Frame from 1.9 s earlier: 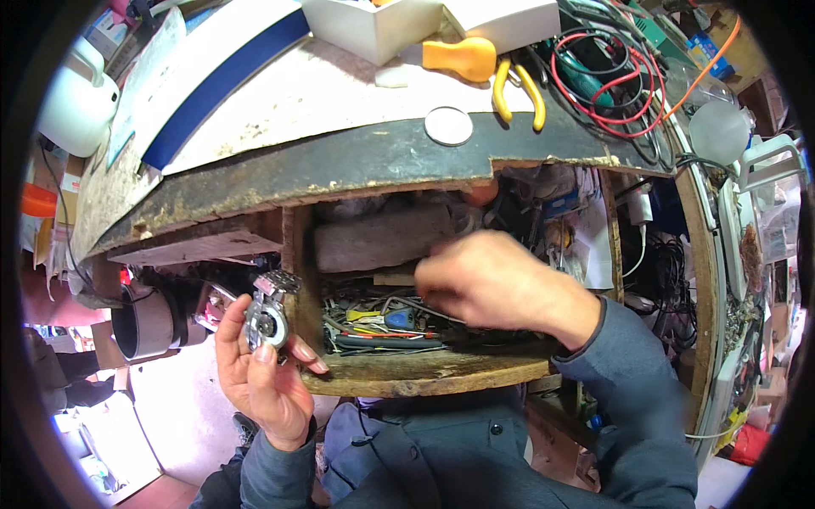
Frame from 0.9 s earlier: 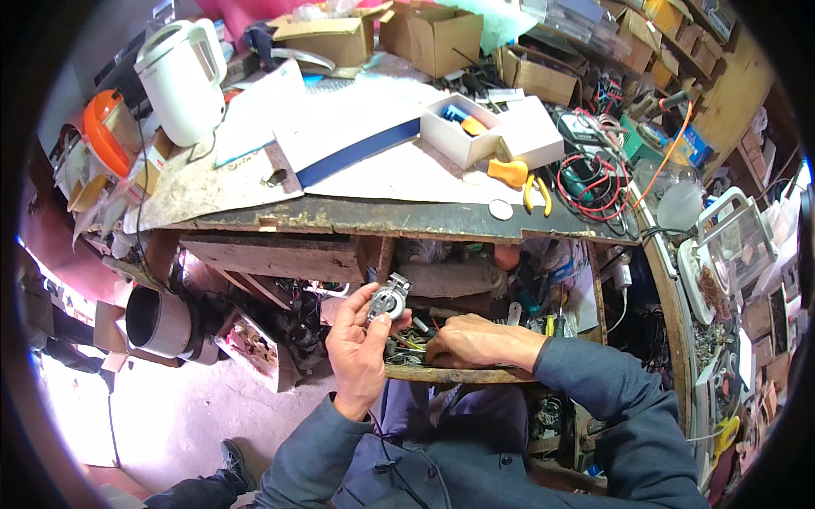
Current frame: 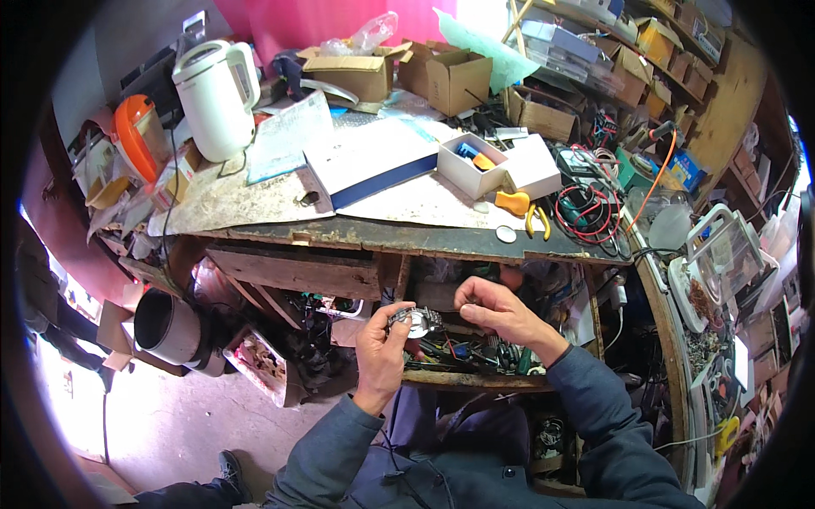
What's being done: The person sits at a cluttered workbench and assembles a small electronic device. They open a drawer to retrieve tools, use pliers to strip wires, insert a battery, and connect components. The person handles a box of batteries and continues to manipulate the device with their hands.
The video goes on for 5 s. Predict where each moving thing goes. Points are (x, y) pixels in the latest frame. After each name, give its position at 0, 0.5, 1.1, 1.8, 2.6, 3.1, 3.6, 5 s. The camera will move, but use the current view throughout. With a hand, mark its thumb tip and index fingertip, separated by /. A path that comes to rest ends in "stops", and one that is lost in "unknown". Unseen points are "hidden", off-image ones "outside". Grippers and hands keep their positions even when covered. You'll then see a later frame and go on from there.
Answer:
silver metal wristwatch: (415, 322) (413, 322) (406, 320) (416, 332) (424, 302) (427, 298) (413, 309) (431, 310)
metal tweezers: hidden (457, 307) (449, 328) (455, 319) (461, 309) stops
left hand: (404, 319)/(412, 306) (397, 312)/(394, 293) (397, 314)/(396, 294) (412, 338)/(418, 326) (430, 332)/(411, 291) (429, 319)/(420, 308) (422, 308)/(418, 315) (442, 327)/(422, 290)
right hand: (461, 311)/(456, 307) (441, 325)/(439, 310) (438, 342)/(434, 326) (427, 335)/(433, 343) (442, 306)/(446, 317) (447, 308)/(454, 308) (436, 320)/(446, 330) (448, 317)/(452, 321)

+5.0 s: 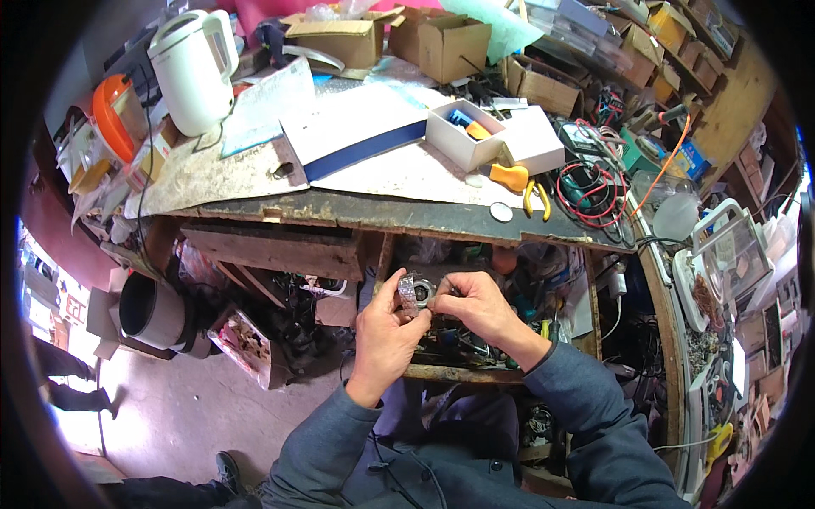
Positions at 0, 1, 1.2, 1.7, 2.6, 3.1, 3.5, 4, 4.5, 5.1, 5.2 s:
metal tweezers: (448, 289) (448, 283) (451, 283) (454, 278) (477, 265) (465, 297) (464, 305) (468, 315) (470, 304) (472, 290) (475, 282)
left hand: (427, 313)/(406, 272) (431, 316)/(422, 278) (432, 319)/(424, 280) (432, 315)/(421, 276) stops
right hand: (434, 303)/(439, 307) (438, 304)/(443, 298) (438, 306)/(444, 300) (443, 296)/(441, 290) (467, 272)/(457, 272) (445, 301)/(443, 289) (444, 308)/(443, 298) (445, 314)/(442, 304) (441, 314)/(437, 306) (452, 295)/(450, 288) (458, 282)/(455, 280)

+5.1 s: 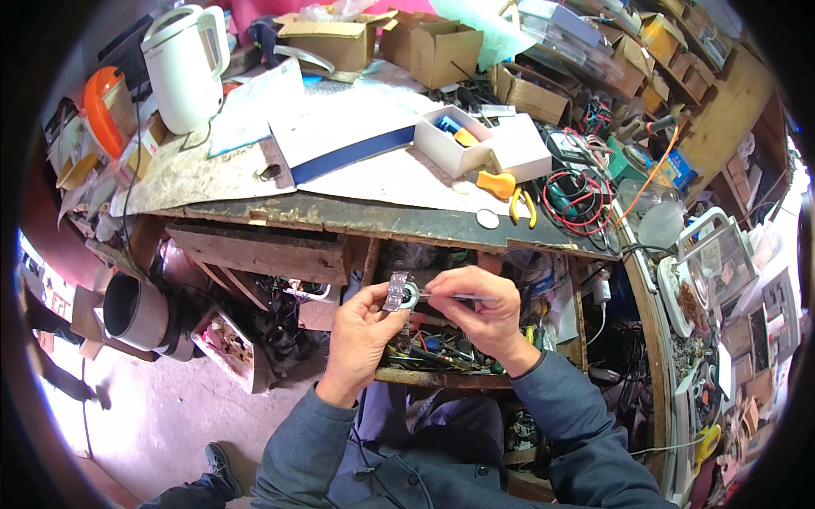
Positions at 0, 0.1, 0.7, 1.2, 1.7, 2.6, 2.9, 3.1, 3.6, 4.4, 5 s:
silver metal wristwatch: (402, 293) (402, 291) (389, 203) (361, 153) (363, 159) (378, 149) (385, 170) (396, 170) (429, 174) (467, 234) (451, 239)
metal tweezers: (458, 296) (462, 288) (466, 262) (450, 263) (446, 267) (443, 268) (449, 267) (458, 266) (477, 257) (509, 245) (508, 247)
left hand: (407, 310)/(404, 287) (407, 308)/(404, 286) (377, 200)/(390, 186) (366, 135)/(382, 123) (370, 142)/(389, 140) (380, 127)/(389, 126) (391, 126)/(399, 132) (402, 124)/(414, 128) (420, 126)/(417, 130) (459, 193)/(452, 196) (443, 240)/(448, 245)
right hand: (438, 300)/(437, 294) (445, 288)/(442, 286) (455, 261)/(445, 286) (443, 265)/(439, 291) (437, 271)/(440, 297) (435, 274)/(439, 298) (440, 271)/(441, 298) (448, 266)/(444, 294) (450, 274)/(472, 278) (469, 259)/(496, 262) (469, 258)/(497, 264)

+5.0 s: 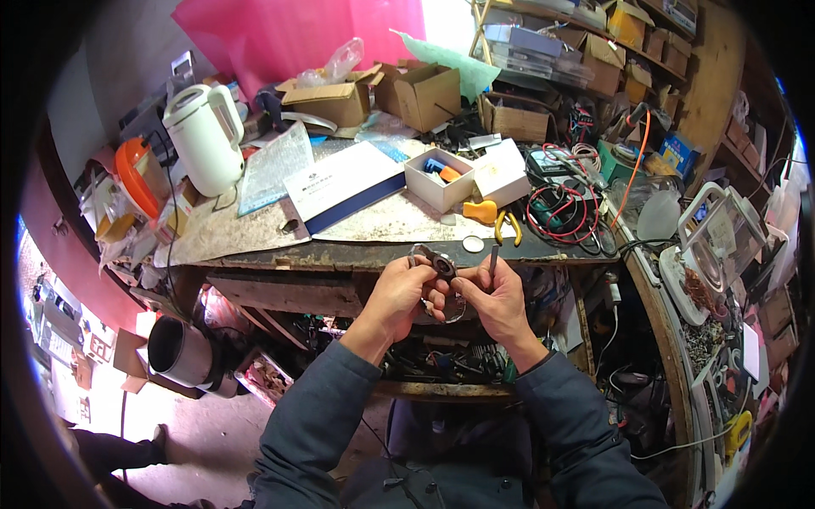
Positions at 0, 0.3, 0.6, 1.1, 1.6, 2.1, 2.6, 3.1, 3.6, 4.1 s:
silver metal wristwatch: (441, 266) (432, 273) (439, 273) (469, 239) (431, 326) (440, 335) (424, 338) (411, 322) (386, 321) (386, 325)
metal tweezers: (493, 266) (492, 270) (492, 275) (522, 249) (465, 280) (466, 287) (455, 303) (435, 305) (433, 297) hidden
left hand: (434, 268)/(439, 271) (431, 275)/(446, 274) (443, 277)/(452, 275) (454, 218)/(459, 214) (415, 333)/(429, 321) (420, 344)/(433, 328) (410, 333)/(414, 313) (415, 333)/(401, 302) (402, 334)/(382, 298) (406, 338)/(371, 298)
right hand: (459, 280)/(484, 283) (456, 287)/(483, 288) (460, 280)/(482, 287) (488, 254)/(505, 264) (450, 310)/(476, 299) (452, 322)/(478, 309) (447, 347)/(465, 325) (418, 344)/(436, 328) (430, 322)/(451, 321) (502, 230)/(500, 226)

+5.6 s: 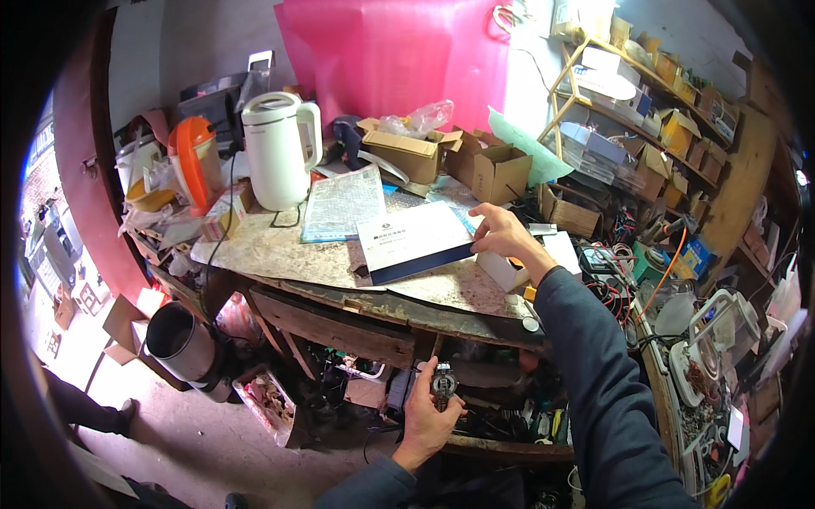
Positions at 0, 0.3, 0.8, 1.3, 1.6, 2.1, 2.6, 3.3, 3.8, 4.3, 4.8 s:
silver metal wristwatch: (443, 384) (444, 384) (443, 382) (441, 385) (446, 387) (444, 385) (445, 382) (451, 405) stops
white and blue hinged box: (416, 242) (410, 238) (394, 252) (392, 244) stops
red button-cell battery strip: hidden hidden hidden (385, 254) (385, 254) (383, 244) (434, 239) (491, 344) (485, 346) (493, 351) (505, 364)
left hand: (456, 400)/(435, 359) (458, 399)/(438, 361) (456, 398)/(438, 359) (457, 399)/(436, 361) (452, 399)/(434, 362) (458, 400)/(436, 365) (459, 395)/(439, 358) (456, 379)/(462, 393) (454, 378)/(458, 397) (459, 384)/(467, 395) (465, 388)/(472, 392)
right hand: (474, 251)/(472, 217) (467, 244)/(463, 209) (449, 266)/(454, 246) (465, 166)/(466, 165) (436, 199)/(434, 193) (406, 267)/(407, 244) (433, 257)/(433, 246) (485, 347)/(486, 342) (499, 354)/(489, 350) (510, 343)/(515, 343) (500, 359)/(498, 351)

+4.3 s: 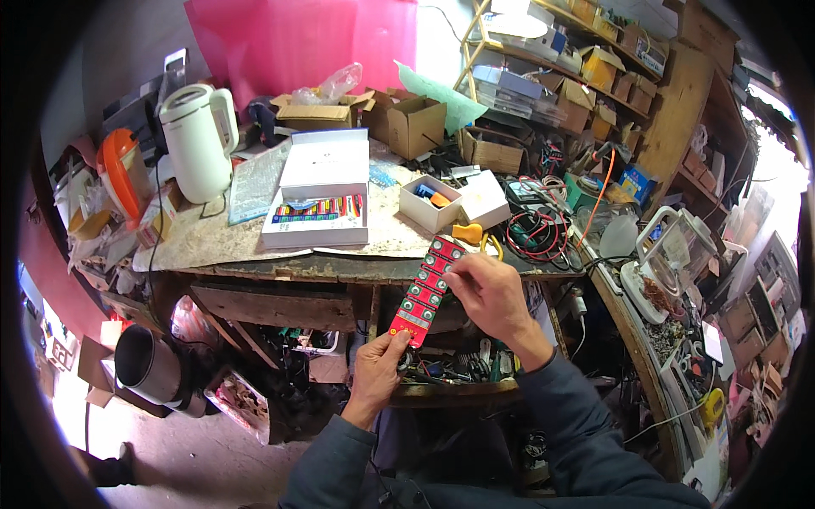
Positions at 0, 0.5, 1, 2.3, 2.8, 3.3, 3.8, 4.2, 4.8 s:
silver metal wristwatch: (405, 360) (406, 358) (405, 358) hidden hidden hidden hidden hidden (405, 331)
red button-cell battery strip: (427, 290) (444, 302) (434, 331) (436, 327) (450, 330) (437, 334) (359, 215) (347, 207) (347, 207)
left hand: (403, 332)/(414, 343) (409, 335)/(419, 339) (403, 328)/(415, 342) (448, 336)/(453, 341) (428, 325)/(427, 341) (415, 333)/(418, 341) (404, 330)/(399, 323) (425, 340)/(408, 308) (411, 343)/(399, 313)
right hand: (443, 279)/(449, 279) (438, 299)/(436, 292) (436, 327)/(427, 326) (466, 329)/(457, 331) (459, 322)/(459, 323) (444, 329)/(443, 330) (375, 207)/(378, 211) (372, 173)/(373, 172) (454, 313)/(448, 310)

